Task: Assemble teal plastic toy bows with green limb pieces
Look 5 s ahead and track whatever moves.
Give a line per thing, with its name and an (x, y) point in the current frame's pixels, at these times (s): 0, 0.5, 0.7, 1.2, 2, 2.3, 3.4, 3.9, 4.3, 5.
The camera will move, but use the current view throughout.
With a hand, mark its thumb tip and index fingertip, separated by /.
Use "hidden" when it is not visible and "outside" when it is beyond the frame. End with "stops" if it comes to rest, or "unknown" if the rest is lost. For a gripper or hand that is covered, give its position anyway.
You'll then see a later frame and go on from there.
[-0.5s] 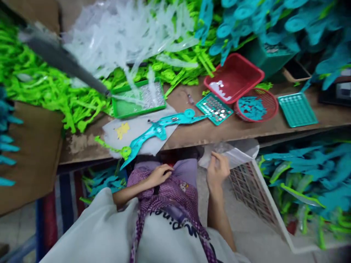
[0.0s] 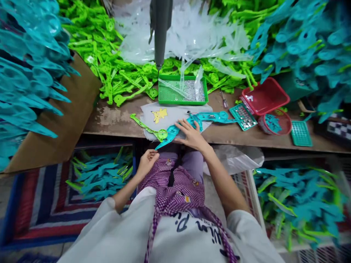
green limb piece: (149, 129) (152, 122) (152, 122) (148, 120) (151, 122) (151, 123) (151, 123) (152, 123) (143, 115) hidden
translucent plastic blade piece: (174, 88) (174, 88) (174, 88) (174, 88) (174, 88) (174, 88) (174, 88) (174, 88) (174, 88) (181, 101)
left hand: (160, 155)/(157, 154) (154, 139)/(152, 139) (149, 134)/(149, 134) (154, 125)/(155, 124) (154, 127)/(155, 125) (154, 126)/(155, 125) (158, 127)/(154, 127) (158, 126)/(154, 126) (170, 114)/(172, 110) (182, 114)/(190, 107)
right hand: (175, 139)/(174, 124) (176, 134)/(176, 123) (168, 130)/(166, 127) (158, 126)/(158, 127) (162, 126)/(161, 125) (162, 126)/(161, 126) (163, 127)/(163, 125) (162, 126)/(163, 125) (161, 125)/(158, 124) unknown

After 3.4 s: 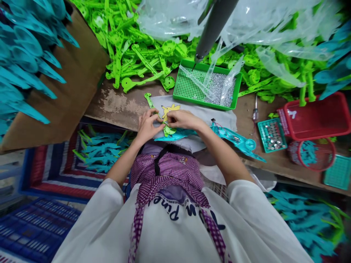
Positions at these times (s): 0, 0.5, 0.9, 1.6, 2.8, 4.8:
green limb piece: (159, 118) (159, 118) (151, 106) hidden (158, 117) (157, 116)
translucent plastic blade piece: (195, 80) (195, 80) (195, 80) (203, 100) (132, 83) (166, 106)
left hand: (165, 124)/(160, 124) (165, 123)/(161, 122) (182, 116)/(186, 112) (198, 123)/(211, 116) (137, 101)/(144, 109) (160, 124)/(164, 124)

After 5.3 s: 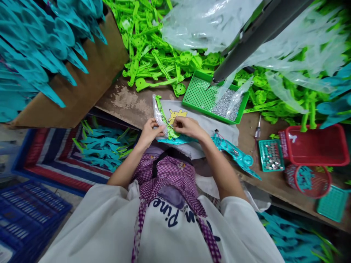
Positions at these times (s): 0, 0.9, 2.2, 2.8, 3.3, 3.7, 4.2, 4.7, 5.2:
translucent plastic blade piece: (158, 115) (159, 117) (162, 122) stops
green limb piece: (157, 84) (157, 84) (157, 84) (157, 84) (155, 86) (150, 96) stops
left hand: (166, 125)/(159, 122) (167, 127)/(154, 112) (161, 116)/(160, 104) (158, 110)/(160, 100) (154, 88)/(152, 85) (150, 101)/(149, 96) (135, 83)/(132, 76) (135, 88)/(133, 80) (151, 82)/(161, 82)

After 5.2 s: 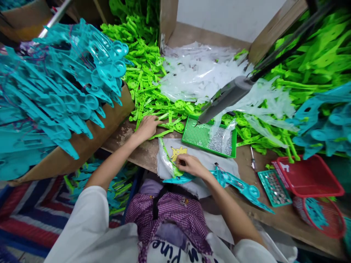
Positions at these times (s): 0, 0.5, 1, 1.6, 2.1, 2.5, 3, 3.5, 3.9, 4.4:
left hand: (155, 125)/(163, 124) (163, 109)/(168, 107) (165, 118)/(170, 117) (147, 123)/(152, 116) (181, 84)/(173, 84) (207, 82)/(200, 78) (158, 100)/(165, 90) (146, 86)/(142, 81) (146, 92)/(148, 85) unknown

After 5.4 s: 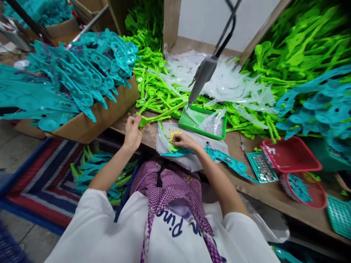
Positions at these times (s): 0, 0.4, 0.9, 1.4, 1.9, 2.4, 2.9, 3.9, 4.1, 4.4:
green limb piece: (166, 139) (171, 146) (167, 140) (167, 137) (168, 137) (168, 139) (167, 139) (167, 140) (168, 140) (163, 129)
green limb piece: (160, 115) (152, 142) (155, 118) (155, 120) (142, 142) (128, 183) (129, 171) (162, 124) (162, 131) (165, 135)
left hand: (140, 112)/(140, 118) (137, 144)/(144, 147) (167, 135)/(161, 126) (159, 137)/(157, 129) (142, 152)/(137, 156) (135, 197)/(131, 198) (128, 179)/(125, 180) (161, 128)/(158, 126) (163, 133)/(159, 132) (170, 140)/(168, 135)

